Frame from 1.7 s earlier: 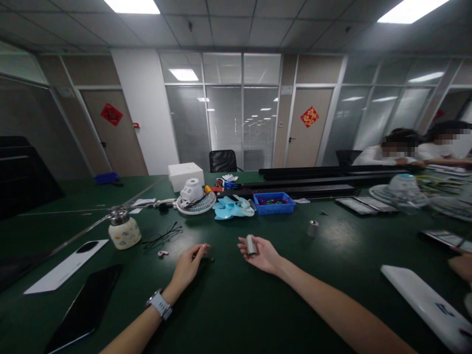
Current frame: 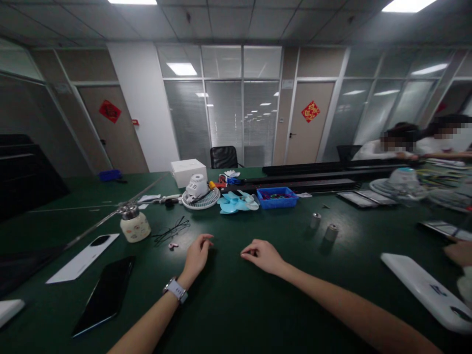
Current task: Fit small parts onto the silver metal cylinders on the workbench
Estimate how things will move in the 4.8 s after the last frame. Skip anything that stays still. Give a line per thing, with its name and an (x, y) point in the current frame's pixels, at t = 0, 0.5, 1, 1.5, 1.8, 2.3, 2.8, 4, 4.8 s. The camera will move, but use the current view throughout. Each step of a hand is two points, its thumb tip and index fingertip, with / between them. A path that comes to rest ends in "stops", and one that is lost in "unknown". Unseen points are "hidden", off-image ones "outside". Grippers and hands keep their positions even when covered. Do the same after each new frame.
smaller silver metal cylinder: (315, 220) (315, 220) (315, 220) (315, 220) (314, 216) (237, 246) (237, 249) (260, 229) (317, 220)
tiny dark metal part: (241, 255) (332, 225) (332, 224) hidden hidden hidden hidden hidden hidden
left hand: (208, 241)/(212, 238) (208, 241)/(213, 239) (209, 241)/(214, 239) (210, 242)/(214, 240) (211, 242)/(215, 239) (234, 249)/(230, 236) (225, 241)/(219, 227) (219, 248)/(214, 233) (213, 240)/(215, 237)
right hand: (245, 254)/(243, 252) (334, 224)/(334, 224) (335, 224)/(334, 224) (316, 220)/(321, 209) (303, 220)/(305, 217) (234, 258)/(232, 237) (234, 261)/(235, 239) (260, 221)/(254, 227) (314, 221)/(315, 217)

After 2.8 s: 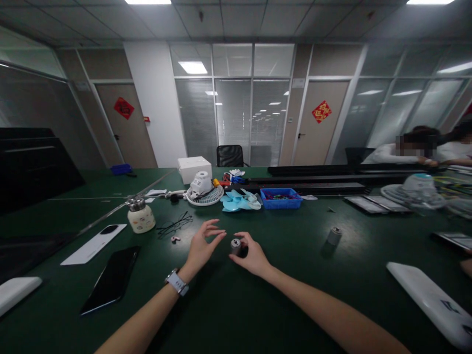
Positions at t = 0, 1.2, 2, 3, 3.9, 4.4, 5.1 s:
larger silver metal cylinder: (334, 236) (334, 236) (334, 236) (334, 236) (334, 236) (332, 234) (239, 248)
smaller silver metal cylinder: (236, 246) (260, 227) (320, 222) stops
tiny dark metal part: hidden (222, 248) (220, 247) (316, 209) (320, 215) hidden hidden
left hand: (225, 237)/(219, 224) (219, 244)/(215, 229) (213, 236)/(216, 233) (206, 241)/(206, 251) (206, 242)/(206, 252) (209, 241)/(209, 252) (237, 242)/(232, 229)
right hand: (232, 258)/(235, 236) (261, 220)/(254, 226) (317, 223)/(318, 219) (314, 210)/(315, 209) (321, 216)/(323, 216) (319, 236)/(324, 231) (231, 256)/(231, 246)

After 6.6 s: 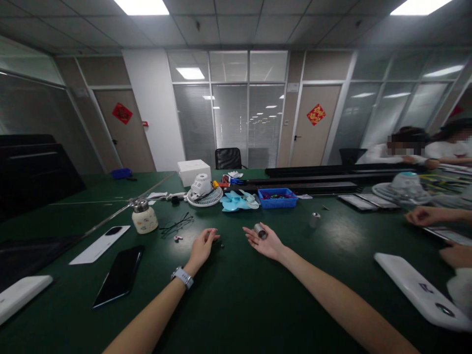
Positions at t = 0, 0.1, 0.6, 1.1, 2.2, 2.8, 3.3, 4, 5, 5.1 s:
larger silver metal cylinder: (260, 231) (264, 231) (330, 229) stops
smaller silver metal cylinder: (315, 220) (315, 220) (315, 220) (315, 220) (315, 220) (315, 218) (238, 234) (234, 240) (253, 234) (254, 234)
tiny dark metal part: (222, 246) (222, 246) (222, 246) (222, 246) (331, 222) hidden hidden hidden hidden hidden
left hand: (216, 231)/(217, 231) (216, 231)/(217, 232) (218, 232)/(219, 233) (202, 233)/(200, 224) (209, 236)/(207, 229) (211, 237)/(209, 230) (229, 241)/(225, 230) (225, 245)/(222, 232) (214, 233)/(212, 231) (214, 234)/(212, 231)
right hand: (259, 224)/(254, 227) (263, 222)/(258, 226) (321, 222)/(331, 224) (233, 251)/(234, 240) (331, 221)/(333, 220) (311, 219)/(317, 217) (236, 241)/(233, 233) (231, 248)/(231, 236) (254, 225)/(246, 228) (253, 225)/(249, 225)

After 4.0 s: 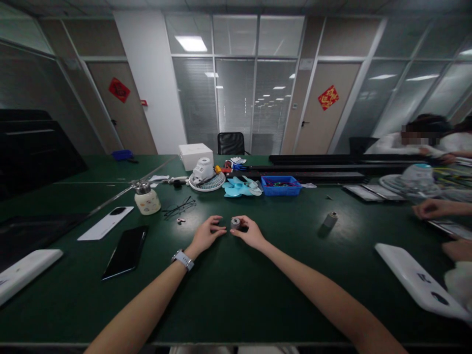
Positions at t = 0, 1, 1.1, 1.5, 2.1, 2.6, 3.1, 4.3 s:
smaller silver metal cylinder: (235, 224) (255, 219) (256, 220) (301, 204) (306, 206) (309, 208) (313, 209) (313, 209)
tiny dark metal part: (226, 231) (223, 232) (223, 232) (223, 232) (223, 232) (223, 232) (223, 232) (313, 200)
left hand: (227, 229)/(223, 216) (216, 217)/(214, 215) (216, 217)/(214, 215) (217, 218)/(216, 216) stops
right hand: (232, 232)/(233, 220) (256, 211)/(248, 214) (255, 211)/(251, 211) (296, 201)/(303, 195) (302, 205)/(310, 197) (292, 203)/(311, 192) (221, 237)/(222, 229) (316, 201)/(314, 200)

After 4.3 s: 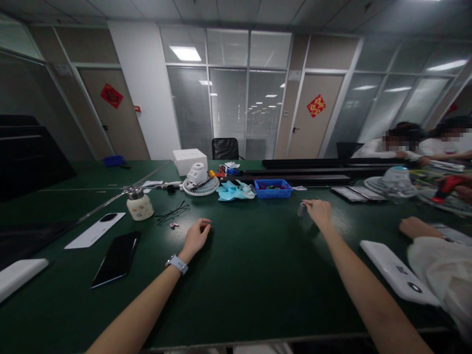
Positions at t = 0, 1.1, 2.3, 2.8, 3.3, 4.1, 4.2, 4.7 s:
larger silver metal cylinder: hidden (322, 219) (231, 227) (232, 227) (232, 227) (253, 222) (253, 222) (248, 222)
left hand: (210, 225)/(210, 223) (210, 225)/(211, 222) (220, 216)/(221, 216) (218, 229)/(217, 231) (215, 226)/(218, 225) (210, 226)/(214, 233) (210, 225)/(213, 235) (214, 223)/(215, 232)
right hand: (306, 203)/(304, 202) (312, 220)/(322, 214) (227, 234)/(232, 225) (224, 236)/(232, 224) (226, 234)/(232, 225) (252, 212)/(247, 215) (254, 212)/(249, 215) (249, 220)/(247, 214)

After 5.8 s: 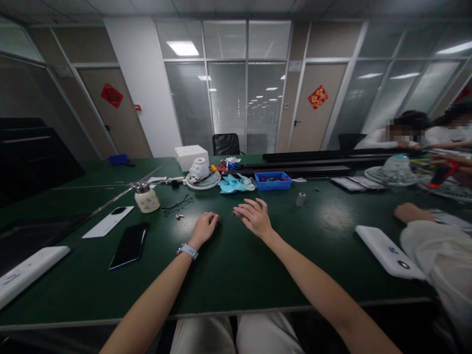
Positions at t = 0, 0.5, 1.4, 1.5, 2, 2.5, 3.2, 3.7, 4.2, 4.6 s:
larger silver metal cylinder: (237, 211) (243, 209) (250, 203) (249, 203) (306, 198) (307, 202) (310, 208) stops
left hand: (218, 215)/(219, 220) (218, 216)/(219, 220) (219, 216)/(220, 220) (219, 216)/(219, 221) (218, 216)/(219, 221) (208, 212)/(209, 210) (207, 215)/(209, 212) (208, 216)/(211, 214) stops
right hand: (243, 216)/(233, 209) (241, 214)/(241, 203) (253, 199)/(243, 202) (252, 199)/(245, 201) (297, 199)/(304, 198) (302, 191)/(323, 182) (215, 235)/(213, 223) (271, 204)/(268, 194) (288, 213)/(282, 205) (306, 204)/(310, 200)

